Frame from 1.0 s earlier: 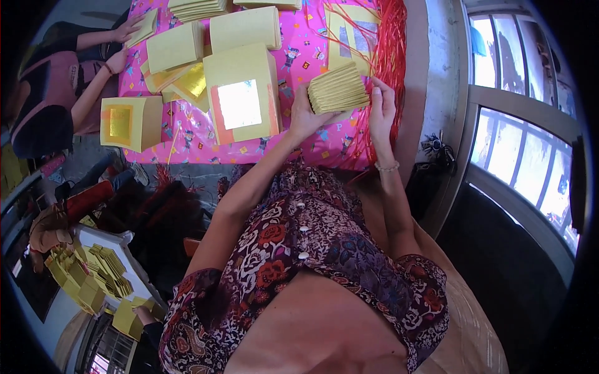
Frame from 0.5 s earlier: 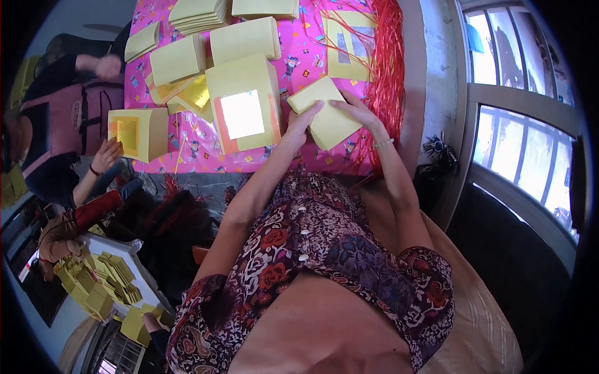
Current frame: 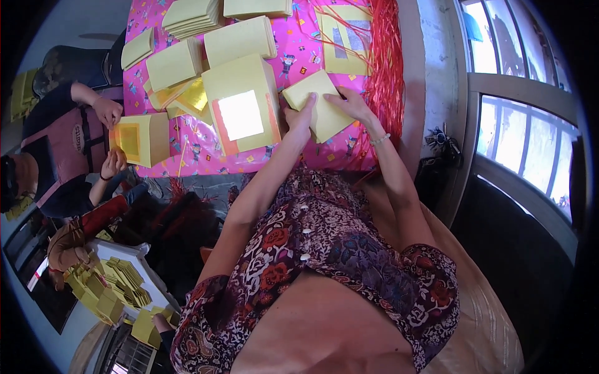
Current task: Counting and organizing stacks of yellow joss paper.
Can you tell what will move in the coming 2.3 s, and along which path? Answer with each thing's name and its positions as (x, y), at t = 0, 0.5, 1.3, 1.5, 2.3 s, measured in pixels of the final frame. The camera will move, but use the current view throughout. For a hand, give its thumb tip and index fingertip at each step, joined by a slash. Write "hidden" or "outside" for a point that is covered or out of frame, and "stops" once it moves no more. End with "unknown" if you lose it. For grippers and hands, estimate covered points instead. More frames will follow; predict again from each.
left hand: (312, 96)/(295, 102) (315, 94)/(295, 100) (320, 112)/(299, 109) (322, 110)/(297, 109) (341, 141)/(324, 100)
right hand: (325, 97)/(329, 94) (327, 96)/(336, 91) (327, 99)/(337, 88) (327, 97)/(338, 88) (338, 103)/(350, 94)

